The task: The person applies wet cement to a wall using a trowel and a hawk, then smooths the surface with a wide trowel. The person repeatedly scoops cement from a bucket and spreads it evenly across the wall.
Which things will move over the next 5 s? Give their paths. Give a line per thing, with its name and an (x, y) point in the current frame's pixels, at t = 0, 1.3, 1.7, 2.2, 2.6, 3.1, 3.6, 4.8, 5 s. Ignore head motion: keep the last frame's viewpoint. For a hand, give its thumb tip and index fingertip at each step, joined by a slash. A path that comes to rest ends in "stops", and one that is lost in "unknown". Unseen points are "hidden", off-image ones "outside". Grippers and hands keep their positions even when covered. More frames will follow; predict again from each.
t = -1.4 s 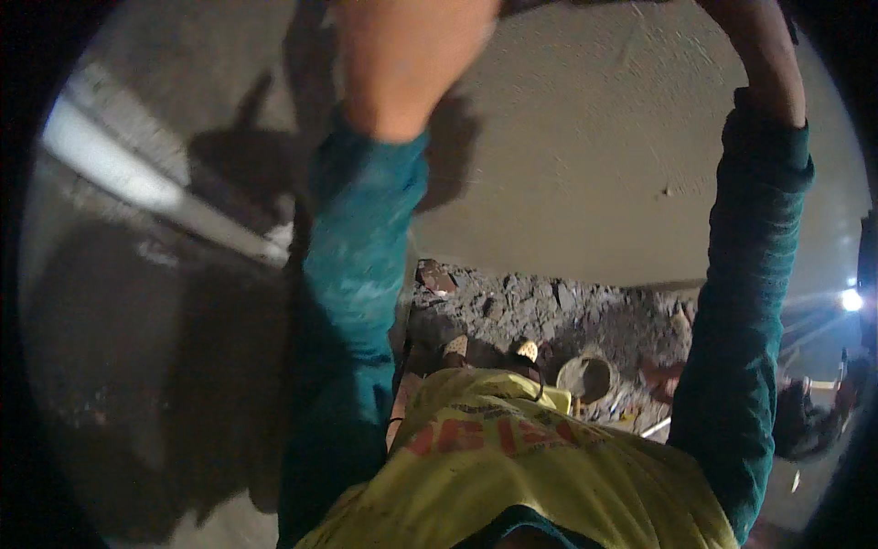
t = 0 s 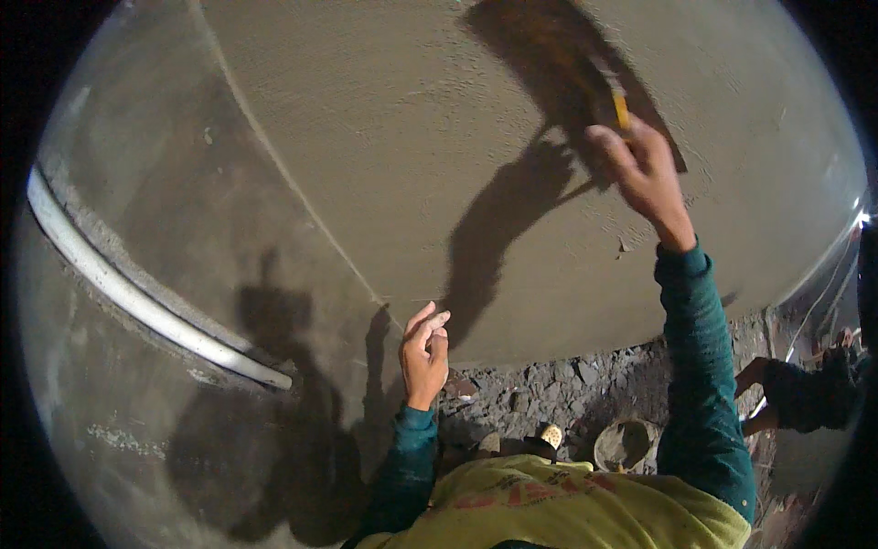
wide trowel with yellow handle: (593, 75) (534, 113) (693, 174) (742, 229) (625, 247) (538, 210) (707, 237) (712, 280) (624, 299)
left hand: (441, 333)/(445, 318) (405, 334)/(412, 322) (489, 313)/(491, 304) (554, 314)/(546, 307) (540, 316)/(541, 304) (482, 320)/(480, 310) (558, 306)/(554, 301) (544, 344)/(540, 336) (555, 340)/(555, 331)
right hand: (594, 136)/(607, 147) (510, 171)/(508, 170) (679, 208)/(668, 214) (741, 243)/(734, 245) (631, 288)/(631, 276) (538, 257)/(539, 256) (698, 263)/(694, 259) (700, 288)/(694, 290) (628, 317)/(633, 308)

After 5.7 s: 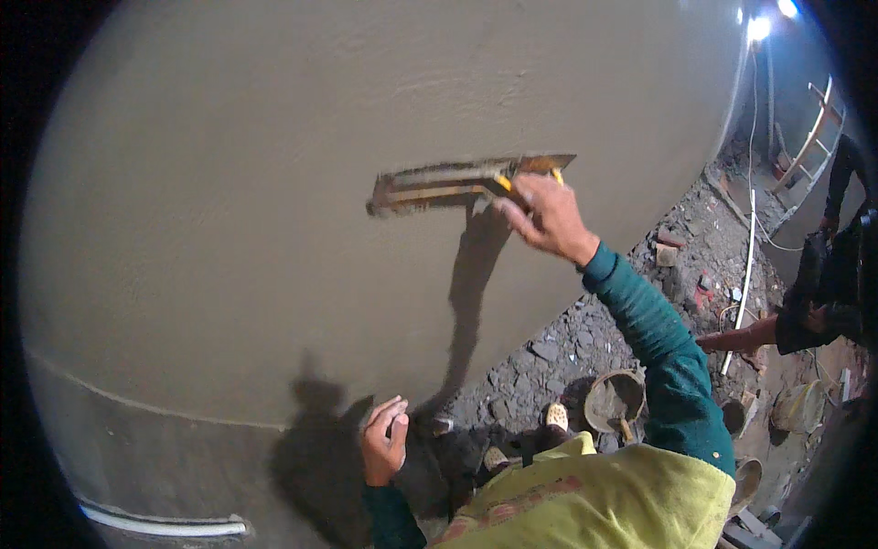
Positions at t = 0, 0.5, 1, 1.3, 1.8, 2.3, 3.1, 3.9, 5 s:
wide trowel with yellow handle: (469, 183) (636, 33) (551, 34) (632, 58) (481, 27) outside (315, 38) (463, 4) (618, 183)
left hand: (402, 418)/(403, 407) (401, 404)/(402, 392) (407, 385)/(407, 373) (411, 383)/(412, 371) (415, 377)/(416, 365) (404, 391)/(404, 378) (403, 397)/(404, 385) (379, 408)/(382, 394) (419, 413)/(421, 402)
right hand: (504, 211)/(510, 187) (628, 43)/(622, 51) (559, 47)/(563, 60) (626, 83)/(632, 87) (518, 57)/(540, 46) outside/(640, 1) (395, 9)/outside outside/(485, 23) (640, 182)/(609, 184)

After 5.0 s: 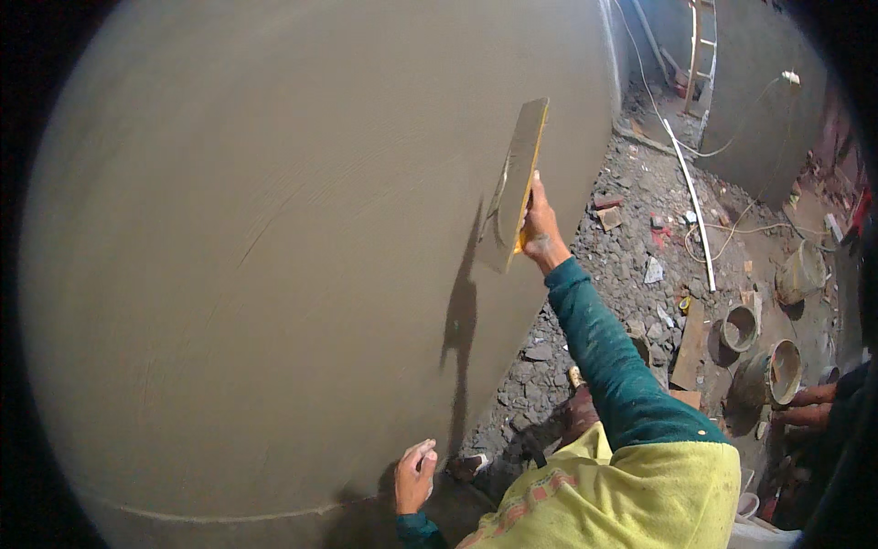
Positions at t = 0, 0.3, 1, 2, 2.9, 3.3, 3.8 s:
wide trowel with yellow handle: (516, 181) (547, 104) (499, 126) (421, 166) (542, 137) (408, 174) (552, 112)
left hand: (434, 454)/(433, 445) (482, 376)/(480, 370) (490, 322)/(487, 319) (479, 344)/(474, 339) (496, 335)/(491, 339) (498, 355)/(494, 351) (516, 315)/(509, 317)
right hand: (534, 171)/(509, 185) (559, 96)/(549, 111) (520, 124)/(517, 139) (467, 154)/(470, 168) (550, 130)/(546, 142) (446, 182)/(452, 191) (562, 110)/(558, 120)

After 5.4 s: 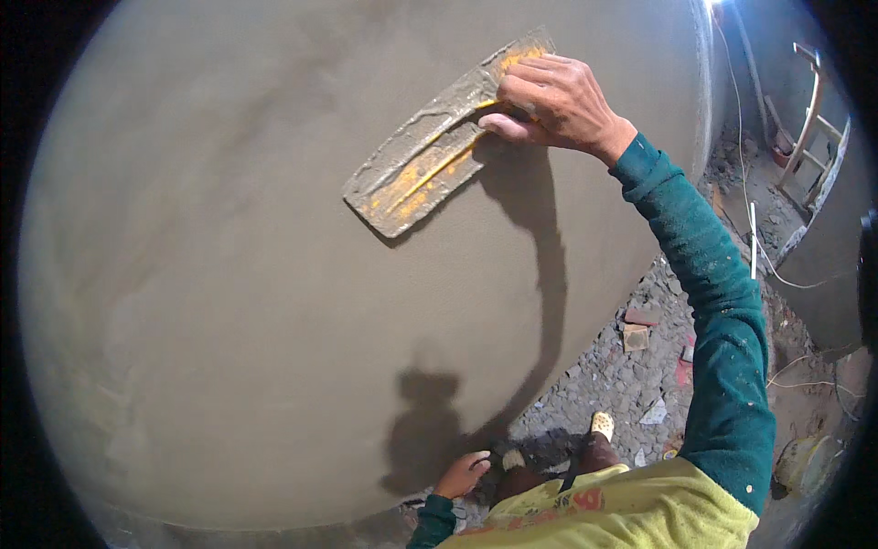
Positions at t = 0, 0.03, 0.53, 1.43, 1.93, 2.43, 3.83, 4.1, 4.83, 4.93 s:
wide trowel with yellow handle: (446, 137) (445, 141) (508, 192) (559, 41) (626, 56) (448, 80) (591, 107) (620, 61) (440, 375) (466, 374)
left hand: (489, 465)/(488, 455) (490, 467)/(489, 458) (503, 447)/(502, 436) (509, 398)/(508, 384) (409, 353)/(376, 328) (330, 419)/(301, 406) (393, 360)/(354, 346) (374, 373)/(340, 358) (304, 426)/(284, 410) (302, 435)/(284, 420)
right hand: (489, 123)/(521, 103) (493, 134)/(525, 117) (530, 247)/(556, 234) (576, 58)/(596, 63) (646, 56)/(640, 70) (496, 91)/(515, 98) (617, 133)/(620, 139) (634, 53)/(630, 71) (459, 382)/(470, 360) (481, 379)/(491, 356)

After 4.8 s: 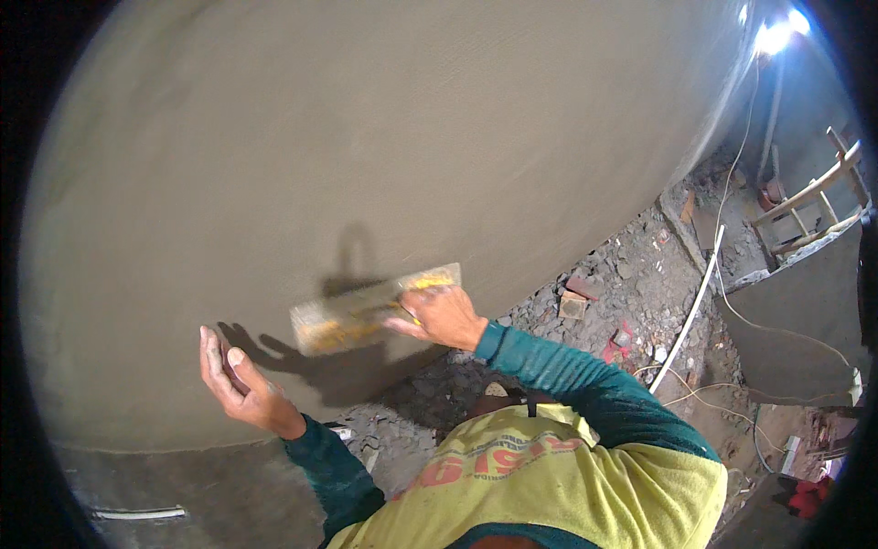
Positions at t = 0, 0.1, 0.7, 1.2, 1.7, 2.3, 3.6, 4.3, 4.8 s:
wide trowel with yellow handle: (376, 309) (403, 312) (460, 282) (434, 306) (418, 231) (546, 165) (419, 293) (629, 4) (550, 47)
left hand: (228, 354)/(209, 334) (227, 364)/(209, 345) (241, 363)/(227, 346) (244, 386)/(233, 371) (243, 408)/(231, 392) (263, 373)/(254, 357) (279, 404)/(275, 390) (274, 390)/(271, 374) (291, 368)/(290, 353)
right hand: (395, 320)/(410, 299) (419, 321)/(433, 298) (467, 292)/(478, 276) (441, 333)/(444, 314) (433, 273)/(437, 248) (533, 226)/(532, 232) (433, 315)/(438, 295) (606, 37)/(597, 55) (560, 76)/(550, 90)

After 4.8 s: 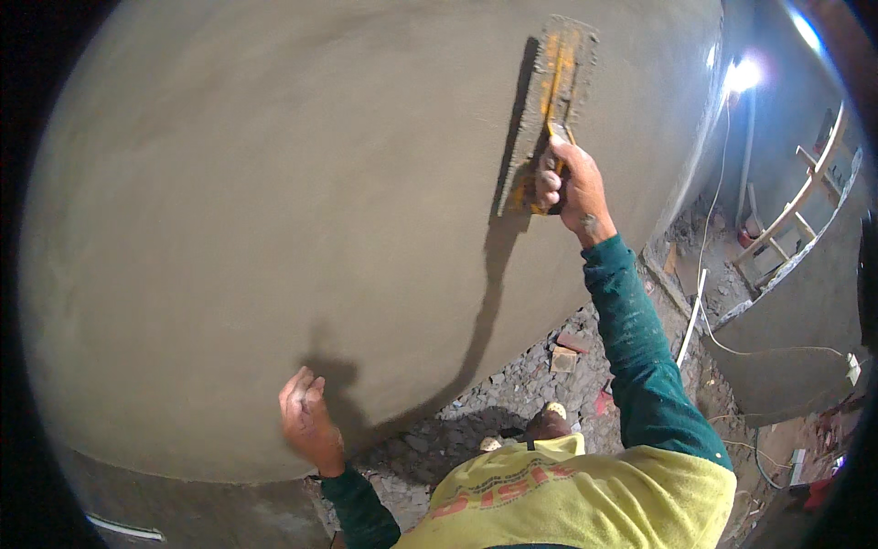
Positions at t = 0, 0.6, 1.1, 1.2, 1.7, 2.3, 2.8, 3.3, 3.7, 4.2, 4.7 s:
wide trowel with yellow handle: (549, 118) (624, 151) (484, 216) (488, 178) (626, 67) (680, 137) (638, 142) (467, 114) (506, 275) (578, 167) (634, 138)
left hand: (310, 391)/(310, 378) (351, 355)/(352, 348) (346, 371)/(349, 364) (347, 364)/(349, 357) (456, 287)/(443, 283) (522, 291)/(519, 279) (504, 334)/(499, 325) (471, 353)/(468, 341) (467, 383)/(461, 374) (514, 347)/(509, 333) (520, 355)/(515, 339)
right hand: (556, 142)/(548, 153) (618, 165)/(612, 177) (500, 236)/(512, 229) (508, 203)/(519, 201) (630, 90)/(627, 112) (685, 144)/(677, 153) (652, 136)/(646, 155) (530, 138)/(537, 157) (524, 272)/(531, 262) (594, 174)/(604, 169) (644, 144)/(637, 154)

